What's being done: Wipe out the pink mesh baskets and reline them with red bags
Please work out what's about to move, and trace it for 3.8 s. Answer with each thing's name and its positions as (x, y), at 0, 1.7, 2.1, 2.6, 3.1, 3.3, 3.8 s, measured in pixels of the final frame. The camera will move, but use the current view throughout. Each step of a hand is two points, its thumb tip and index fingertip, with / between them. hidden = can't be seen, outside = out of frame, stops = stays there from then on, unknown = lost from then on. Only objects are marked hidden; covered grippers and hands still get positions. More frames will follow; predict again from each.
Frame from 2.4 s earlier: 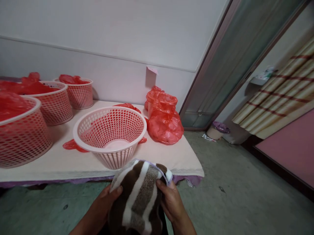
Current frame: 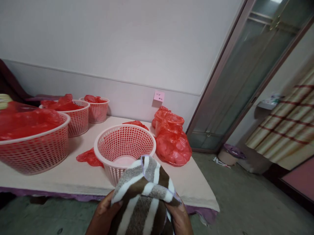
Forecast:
brown, grey and white striped towel: (143, 196) (139, 218) (127, 215) (139, 219) (135, 219) (140, 218) (152, 220)
left hand: (123, 197)/(125, 187) (119, 205)/(131, 209) (114, 206)/(115, 201) unknown
right hand: (166, 197)/(163, 186) (161, 211)/(167, 210) (158, 218)/(159, 217) (167, 194)/(171, 192) (159, 210)/(148, 203) (161, 208)/(155, 195) (167, 208)/(163, 195)

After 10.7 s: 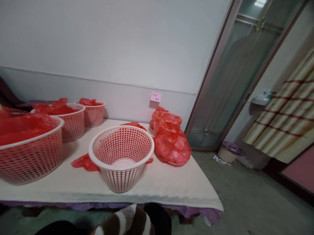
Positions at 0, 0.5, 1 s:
empty pink mesh basket: (122, 157) (124, 157) (135, 182)

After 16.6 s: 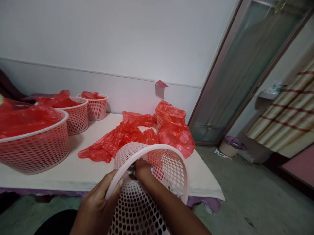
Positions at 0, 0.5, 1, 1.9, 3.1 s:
empty pink mesh basket: (148, 189) (148, 186) (148, 187) (148, 189) (142, 188)
left hand: (120, 180)/(122, 169) (119, 180)/(121, 167) (117, 184)/(121, 170) (117, 189)/(120, 173) (109, 181)/(109, 170)
right hand: (132, 170)/(135, 161) (132, 155)/(133, 146) unknown

